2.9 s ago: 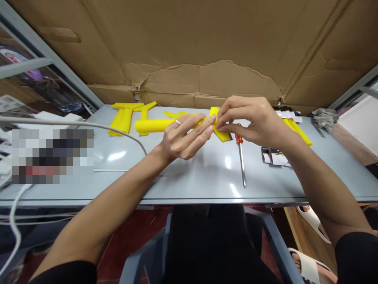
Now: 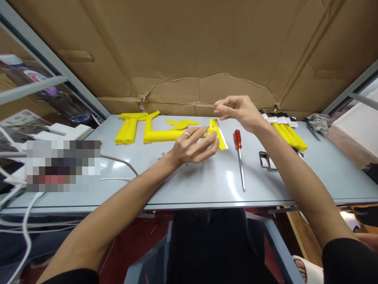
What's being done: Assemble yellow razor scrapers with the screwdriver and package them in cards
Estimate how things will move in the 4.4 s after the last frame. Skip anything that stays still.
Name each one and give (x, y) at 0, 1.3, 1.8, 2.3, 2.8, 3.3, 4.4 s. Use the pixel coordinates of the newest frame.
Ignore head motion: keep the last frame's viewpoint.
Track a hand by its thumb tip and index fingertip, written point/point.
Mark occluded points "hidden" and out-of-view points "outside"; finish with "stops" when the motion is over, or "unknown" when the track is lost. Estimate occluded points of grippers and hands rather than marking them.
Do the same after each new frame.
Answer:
yellow razor scraper: (188, 136) (188, 136) (189, 134) (185, 130) (156, 120) (163, 107) (204, 147)
left hand: (212, 138)/(215, 143) (213, 148)/(215, 147) (208, 142)/(213, 143) (209, 138)/(211, 141) (183, 112)/(181, 107) (163, 90)/(151, 90) (218, 129)/(207, 130)
right hand: (216, 109)/(217, 109) (212, 132)/(213, 121) (213, 128)/(213, 119) (208, 122)/(210, 122) (202, 137)/(206, 143) (195, 164)/(196, 166) (205, 127)/(211, 124)

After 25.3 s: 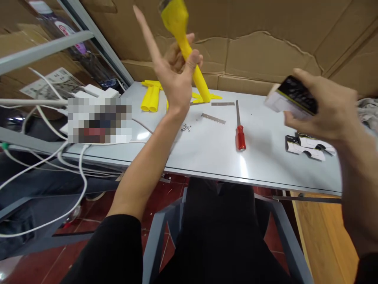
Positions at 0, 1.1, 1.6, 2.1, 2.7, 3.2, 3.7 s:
yellow razor scraper: hidden (208, 85) (207, 89) (229, 69) (231, 65) (234, 55) (238, 59)
black and white packaging card: (292, 98) (229, 105) (230, 107) (253, 95) (256, 93) (254, 99) (249, 101)
right hand: (284, 117)/(291, 74) (236, 113)/(249, 84) (229, 119)/(230, 116) (253, 97)/(249, 98) (256, 100)/(248, 104) (248, 110)/(241, 112) (246, 112)/(238, 118)

